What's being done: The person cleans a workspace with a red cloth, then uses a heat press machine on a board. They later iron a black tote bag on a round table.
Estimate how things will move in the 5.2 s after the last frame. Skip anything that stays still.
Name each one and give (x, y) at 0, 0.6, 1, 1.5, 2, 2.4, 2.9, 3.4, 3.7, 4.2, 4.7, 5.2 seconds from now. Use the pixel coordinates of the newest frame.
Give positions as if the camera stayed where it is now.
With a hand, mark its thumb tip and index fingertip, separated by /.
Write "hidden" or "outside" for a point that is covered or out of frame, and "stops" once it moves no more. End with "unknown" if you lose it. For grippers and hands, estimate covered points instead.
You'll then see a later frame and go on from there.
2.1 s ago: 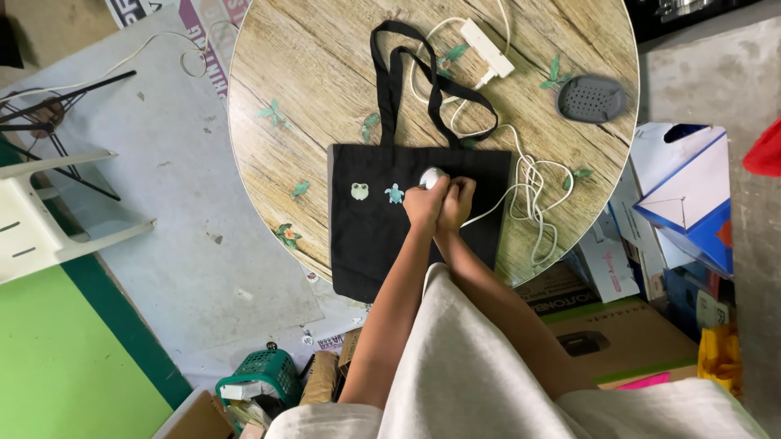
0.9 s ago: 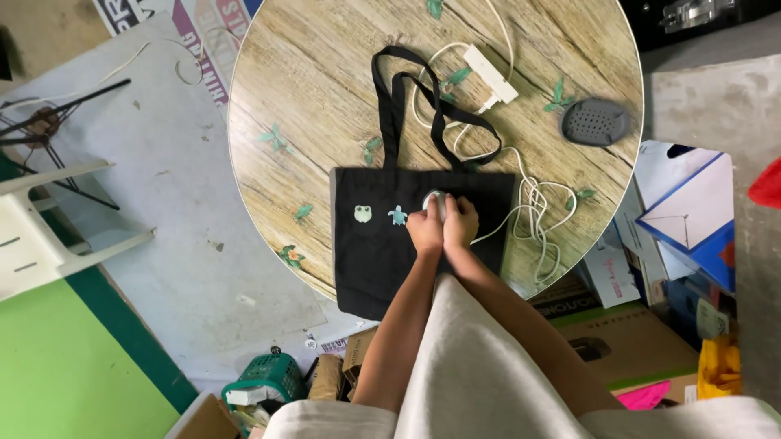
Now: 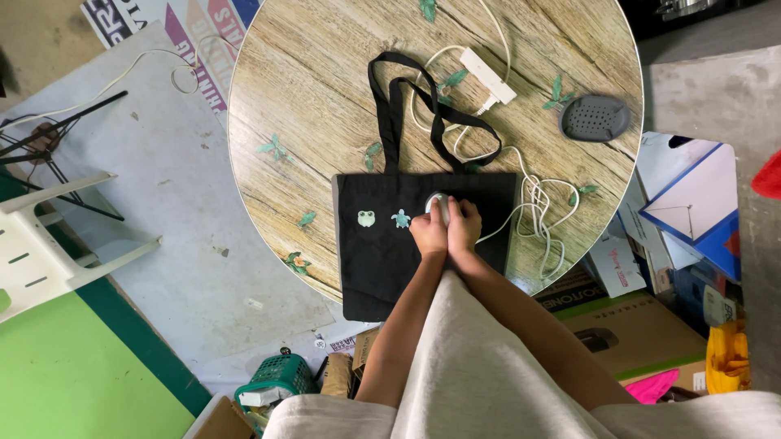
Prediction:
white corded mini iron: (439, 209) (433, 216) (418, 214) (419, 213) (405, 200) (409, 198) (404, 198) (403, 206) (405, 207) (403, 204) (402, 211) (411, 213)
left hand: (435, 200)/(441, 217) (425, 204)/(432, 220) (406, 202)/(414, 220) (408, 196)/(407, 218) (406, 191)/(403, 211) (406, 193)/(407, 212) (404, 192)/(404, 211) (403, 200)/(403, 219) (404, 203)/(403, 220) (401, 203)/(401, 219) (399, 210)/(399, 224) (406, 202)/(408, 226)
right hand: (452, 198)/(453, 205) (446, 203)/(448, 205) (433, 202)/(433, 206) (432, 199)/(424, 205) (377, 206)/(406, 184) (397, 194)/(409, 182) (396, 195)/(406, 184) (395, 203)/(405, 192) (396, 203)/(407, 193) (394, 203)/(406, 191) (393, 209)/(411, 190) (399, 215)/(430, 204)

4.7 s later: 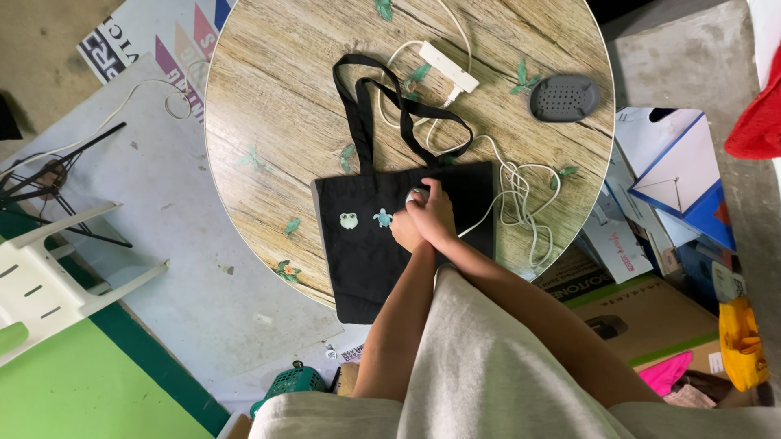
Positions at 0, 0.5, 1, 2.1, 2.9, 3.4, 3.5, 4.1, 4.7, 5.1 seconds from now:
white corded mini iron: (419, 201) (428, 202) (425, 197) (420, 191) (434, 198) (425, 206) (425, 206) (428, 202) (422, 197) (404, 186)
left hand: (416, 200)/(417, 216) (423, 192)/(427, 217) (419, 185)/(424, 207) (413, 183)/(420, 203) (429, 189)/(433, 208) (417, 197)/(426, 218) (416, 198)/(425, 218) (423, 194)/(430, 212) (407, 184)/(417, 198) (377, 193)/(391, 195)
right hand: (409, 201)/(426, 179) (416, 206)/(448, 191) (412, 199)/(435, 200) (411, 193)/(432, 190) (426, 196)/(445, 196) (415, 206)/(435, 203) (413, 206)/(433, 203) (416, 200)/(436, 197) (409, 182)/(432, 185) (398, 202)/(416, 187)

